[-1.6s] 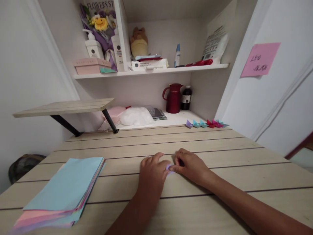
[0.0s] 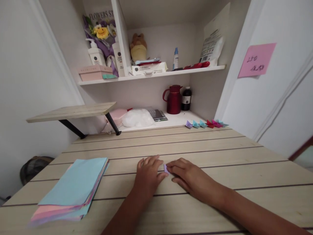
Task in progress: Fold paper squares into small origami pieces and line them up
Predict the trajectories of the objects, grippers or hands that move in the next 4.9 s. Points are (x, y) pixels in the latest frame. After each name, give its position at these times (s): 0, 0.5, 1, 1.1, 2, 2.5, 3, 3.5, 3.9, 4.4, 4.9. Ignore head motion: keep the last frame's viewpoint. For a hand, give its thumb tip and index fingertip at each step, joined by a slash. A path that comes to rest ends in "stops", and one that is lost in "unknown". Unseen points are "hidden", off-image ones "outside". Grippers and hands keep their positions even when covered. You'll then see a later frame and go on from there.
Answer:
folded lavender origami paper: (167, 169) (166, 169) (166, 165) (168, 164) (169, 160) (168, 159) (165, 158) (171, 163) (172, 164) (173, 168) (174, 169)
left hand: (166, 175)/(164, 164) (166, 179)/(165, 165) (164, 166)/(166, 165) (164, 166)/(166, 167) (168, 166)/(170, 158) (168, 162)/(169, 167) (164, 158)/(165, 165) (168, 163)/(171, 173) (168, 164)/(170, 174) (170, 164)/(176, 167) (169, 165)/(177, 172)
right hand: (174, 179)/(165, 172) (170, 171)/(164, 168) (168, 168)/(165, 165) (167, 169)/(165, 166) (170, 162)/(169, 170) (170, 163)/(173, 166) (176, 156)/(172, 156) (175, 163)/(167, 167) (174, 162)/(168, 164) (176, 167)/(173, 166) (178, 166)/(175, 168)

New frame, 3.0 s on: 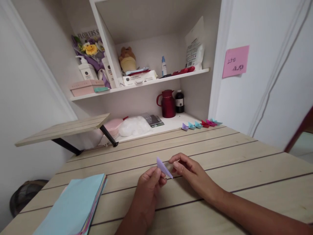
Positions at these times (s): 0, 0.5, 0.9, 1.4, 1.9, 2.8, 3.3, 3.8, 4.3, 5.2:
folded lavender origami paper: (163, 168) (170, 173) (171, 174) (173, 178) (174, 178) (168, 182) (169, 183) (168, 181) (167, 173) (170, 177)
left hand: (162, 169)/(165, 176) (167, 174)/(171, 184) (167, 174)/(171, 185) (170, 174)/(176, 176) (169, 176)/(178, 182) (165, 171)/(170, 183) (167, 174)/(171, 182) (167, 171)/(170, 181) (157, 166)/(165, 167) (166, 177)/(167, 179)
right hand: (174, 165)/(171, 165) (173, 173)/(166, 178) (173, 172)/(167, 175) (175, 177)/(173, 175) (178, 174)/(175, 177) (173, 173)/(168, 165) (172, 170)/(171, 189) (167, 182)/(173, 189) (170, 174)/(177, 185) (177, 159)/(175, 168)

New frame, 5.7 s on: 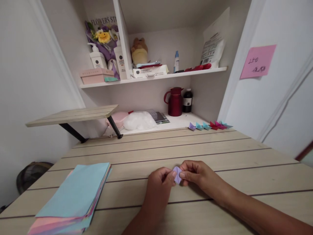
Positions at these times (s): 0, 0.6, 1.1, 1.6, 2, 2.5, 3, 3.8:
folded lavender origami paper: (177, 174) (178, 171) (179, 174) (178, 176) (180, 177) (180, 179) (180, 180) (177, 175)
left hand: (175, 173)/(177, 179) (177, 176)/(178, 182) (176, 174)/(173, 172) (167, 166)/(168, 165) (176, 176)/(179, 177) (174, 178)/(177, 180) (174, 179)/(178, 180) (170, 175)/(174, 176)
right hand: (178, 175)/(181, 177) (178, 176)/(182, 177) (179, 178)/(184, 181) (181, 179)/(184, 182) (180, 181)/(184, 185) (180, 181)/(179, 179) (180, 177)/(180, 180) (182, 173)/(177, 173)

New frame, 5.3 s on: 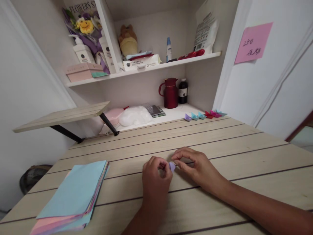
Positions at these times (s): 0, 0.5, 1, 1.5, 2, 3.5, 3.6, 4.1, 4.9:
folded lavender origami paper: (172, 166) (175, 168) (174, 169) (174, 169) (174, 171) (180, 177) (178, 177) (175, 172) (175, 171)
left hand: (164, 167)/(168, 168) (169, 169)/(174, 172) (167, 168)/(170, 171) (165, 168)/(168, 168) (164, 171)/(170, 165) (180, 187)/(178, 181) (178, 183)/(176, 179) (169, 178)/(174, 172) (171, 177)/(177, 168)
right hand: (178, 162)/(173, 164) (178, 167)/(177, 169) (179, 165)/(178, 169) (179, 163)/(177, 166) (181, 165)/(178, 169) (181, 168)/(179, 172) (181, 169)/(179, 172) (179, 172)/(175, 168) (182, 171)/(172, 167)

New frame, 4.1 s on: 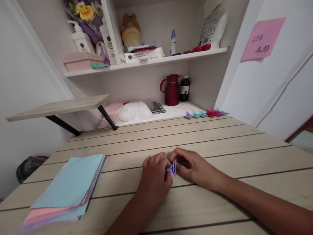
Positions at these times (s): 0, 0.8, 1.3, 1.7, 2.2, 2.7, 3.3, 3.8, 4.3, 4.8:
folded lavender origami paper: (173, 168) (173, 167) (173, 168) (173, 166) (173, 167) (173, 163) (174, 162) (170, 159) stops
left hand: (167, 174)/(172, 168) (169, 173)/(175, 164) (166, 173)/(175, 161) (167, 172)/(172, 168) (173, 172)/(173, 168) (171, 171)/(176, 167) (170, 163)/(171, 164) (166, 157)/(164, 160) (167, 156)/(164, 160) (167, 158)/(164, 157)
right hand: (178, 168)/(173, 164) (180, 167)/(171, 163) (180, 166)/(173, 162) (180, 166)/(173, 165) (179, 164)/(174, 165) (179, 162)/(175, 163) (177, 163)/(177, 165) (174, 159)/(177, 163) (174, 160)/(181, 163) (176, 159)/(178, 152)

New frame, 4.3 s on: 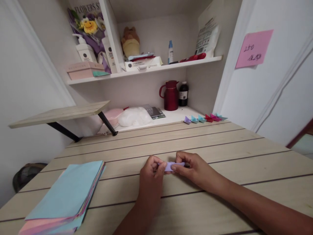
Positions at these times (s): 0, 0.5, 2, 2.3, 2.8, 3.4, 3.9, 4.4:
folded lavender origami paper: (171, 166) (171, 166) (171, 160) (172, 161) (170, 162) (173, 167) stops
left hand: (166, 163)/(164, 167) (166, 165)/(163, 164) (167, 163)/(167, 166) (167, 164)/(167, 167) (167, 164)/(168, 167) (167, 168)/(169, 172) (164, 166)/(167, 170) (167, 167)/(173, 171)
right hand: (173, 167)/(181, 170) (176, 166)/(177, 159) unknown

